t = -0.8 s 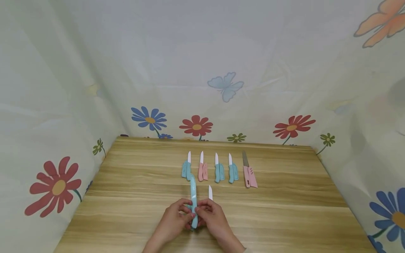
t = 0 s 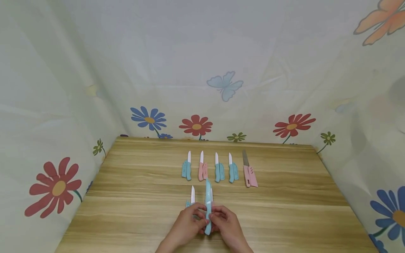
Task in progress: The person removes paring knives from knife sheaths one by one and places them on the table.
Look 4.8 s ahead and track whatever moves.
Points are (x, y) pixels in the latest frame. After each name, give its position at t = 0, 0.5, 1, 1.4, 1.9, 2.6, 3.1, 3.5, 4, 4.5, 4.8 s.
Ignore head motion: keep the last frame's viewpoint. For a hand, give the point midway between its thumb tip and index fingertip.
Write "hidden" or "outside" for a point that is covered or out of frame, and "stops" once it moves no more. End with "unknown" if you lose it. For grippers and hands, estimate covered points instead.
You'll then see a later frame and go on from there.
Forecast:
blue-handled paring knife: (209, 213) (210, 214) (211, 215) (212, 216) (213, 217) (213, 218) (213, 219) (215, 220) (216, 223) (215, 228) (215, 231)
blue knife sheath: (208, 191) (210, 192) (211, 192) (211, 193) stops
left hand: (212, 213) (213, 213) (214, 214) (214, 213) (212, 197) (215, 196) stops
right hand: (212, 209) (213, 211) (214, 212) (215, 212) (216, 214) (216, 215) (216, 216) (218, 217) (218, 222) (219, 229) (219, 233)

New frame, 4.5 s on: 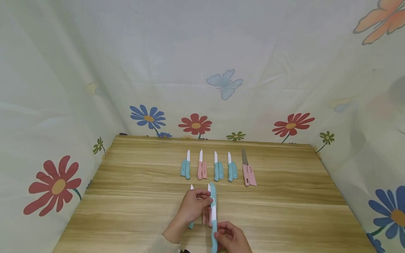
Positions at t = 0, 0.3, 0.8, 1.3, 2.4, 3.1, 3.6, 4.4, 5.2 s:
blue-handled paring knife: (214, 226) (214, 230) (214, 232) (220, 228) (230, 211) (230, 206) stops
blue knife sheath: (213, 195) (212, 193) (209, 192) (210, 193) (218, 204) (224, 207) (225, 206) (225, 208) (226, 210)
left hand: (215, 195) (214, 194) (212, 192) (212, 193) (220, 203) (224, 209) (226, 210) (224, 214) (226, 213)
right hand: (217, 228) (217, 232) (217, 237) (223, 232) (233, 212) (233, 205) stops

